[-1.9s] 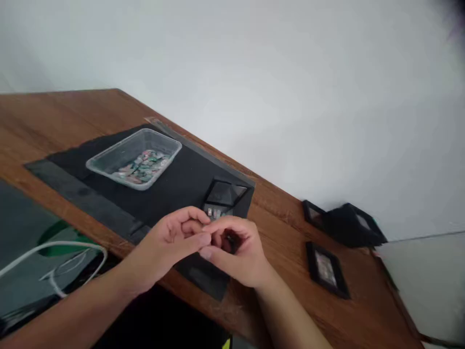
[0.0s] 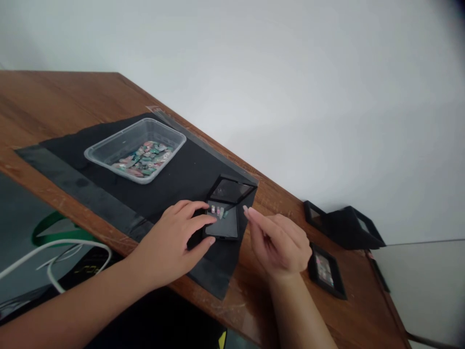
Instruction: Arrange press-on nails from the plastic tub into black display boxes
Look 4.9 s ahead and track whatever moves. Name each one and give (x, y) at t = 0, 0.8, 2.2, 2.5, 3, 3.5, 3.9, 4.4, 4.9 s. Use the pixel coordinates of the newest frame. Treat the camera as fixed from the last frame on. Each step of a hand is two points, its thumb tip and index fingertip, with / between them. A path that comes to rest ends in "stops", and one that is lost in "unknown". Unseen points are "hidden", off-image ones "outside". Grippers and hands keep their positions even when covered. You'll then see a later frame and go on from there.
pale pink press-on nail: (246, 208) (207, 250) (202, 252) (200, 249) (201, 245) (203, 242) stops
left hand: (210, 237)/(216, 221) (200, 258)/(218, 245) (201, 257)/(210, 248) (199, 253)/(212, 245) (200, 253)/(214, 241) (204, 251)/(209, 236) (202, 247)/(205, 241) (200, 246)/(200, 245) (204, 249)/(202, 241)
right hand: (251, 215)/(247, 208) (219, 257)/(211, 250) (210, 250)/(205, 248) (212, 255)/(204, 250) (211, 252)/(203, 250) (210, 247)/(204, 244) (211, 244)/(205, 240) (209, 242)/(204, 240) (208, 242)/(202, 242)

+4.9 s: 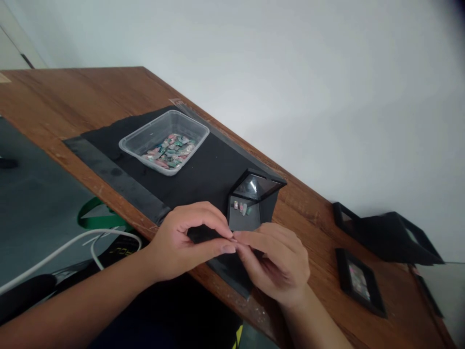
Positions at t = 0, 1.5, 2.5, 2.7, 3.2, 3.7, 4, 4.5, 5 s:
left hand: (235, 247)/(234, 240) (228, 234)/(234, 236) (229, 237)/(235, 238) (228, 237)/(237, 236) (229, 238)/(238, 238) (231, 238)/(237, 238) (231, 239)/(239, 239) (232, 246)/(235, 248) (229, 251)/(225, 253)
right hand: (238, 240)/(233, 240) (228, 242)/(226, 245) (228, 246)/(226, 248) (229, 247)/(227, 249) (230, 245)/(228, 248) (236, 251)/(231, 253) (231, 253)/(230, 252) (237, 253)/(231, 264) (230, 255)/(225, 243)

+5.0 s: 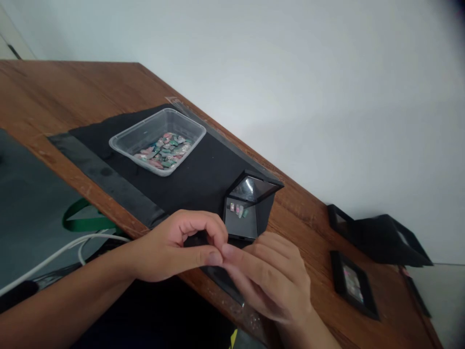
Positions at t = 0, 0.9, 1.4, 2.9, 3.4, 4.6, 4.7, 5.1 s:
pale pink press-on nail: hidden (252, 216) (248, 217) (247, 217) (247, 215) (246, 213) (246, 213) (242, 212)
left hand: (224, 257)/(220, 259) (223, 243)/(227, 241) (228, 248)/(228, 249) (227, 248)/(226, 253) (226, 250)/(226, 255) (228, 234)/(236, 208) (230, 236)/(235, 208) (229, 238)/(237, 210)
right hand: (224, 260)/(219, 249) (254, 219)/(256, 216) (251, 222)/(251, 221) (250, 221)/(247, 218) (251, 219)/(251, 221) (250, 220)/(243, 213) (250, 219)/(244, 213) (244, 218)/(239, 208)

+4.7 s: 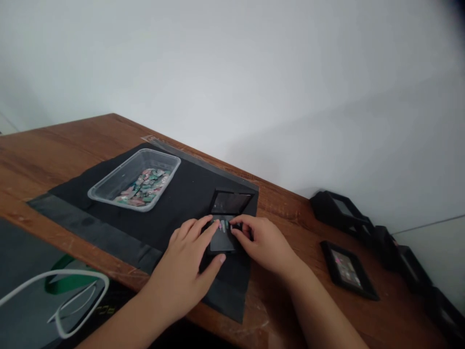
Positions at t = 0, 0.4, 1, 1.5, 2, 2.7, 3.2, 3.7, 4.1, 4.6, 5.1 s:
left hand: (218, 253)/(219, 224) (218, 255)/(221, 225) (217, 249)/(220, 224) (217, 248)/(221, 225) (217, 253)/(222, 226) (216, 252)/(222, 228) (216, 252)/(222, 230) (216, 253)/(221, 231) (216, 253)/(222, 231) (216, 252)/(221, 233) (214, 253)/(220, 240)
right hand: (235, 231)/(230, 227) (230, 232)/(224, 222) (230, 231)/(228, 225) (227, 234)/(226, 228) (231, 229)/(226, 227) (236, 226)/(229, 226) (231, 230)/(226, 225) (232, 229)/(229, 230) (236, 220)/(232, 223) (234, 223)/(230, 224) (238, 225)/(235, 228)

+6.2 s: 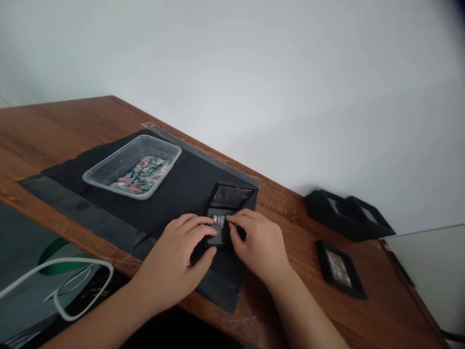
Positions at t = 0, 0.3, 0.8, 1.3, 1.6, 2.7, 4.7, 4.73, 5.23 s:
right hand: (232, 223)/(225, 222) (229, 224)/(224, 218) (228, 224)/(228, 219) (227, 223)/(230, 223) (236, 217)/(231, 216) (237, 223)/(237, 222) (237, 228)/(233, 224) (237, 227)/(234, 223) (234, 223)/(236, 212)

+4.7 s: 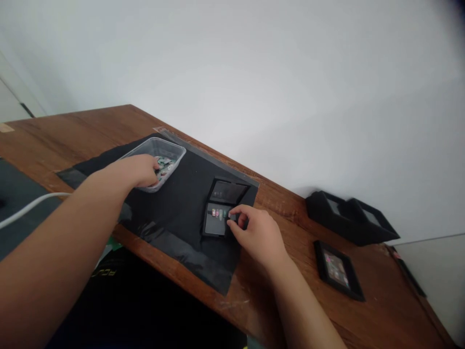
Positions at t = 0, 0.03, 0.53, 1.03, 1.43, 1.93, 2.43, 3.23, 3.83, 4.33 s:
pale blue-green press-on nail: hidden hidden (155, 163) (182, 166) (227, 219) (224, 212) (222, 212) (221, 213) (215, 203) (208, 198)
dark green press-on nail: hidden hidden hidden (167, 163) hidden hidden hidden (215, 225) stops
right hand: (235, 222)/(231, 218) (235, 221)/(232, 217) (232, 217)/(235, 207) (229, 218)/(231, 215) (235, 218)/(238, 222) (233, 219)/(228, 210) (229, 217)/(224, 215) (227, 219)/(225, 222) (230, 227)/(228, 225) (233, 225)/(231, 228)

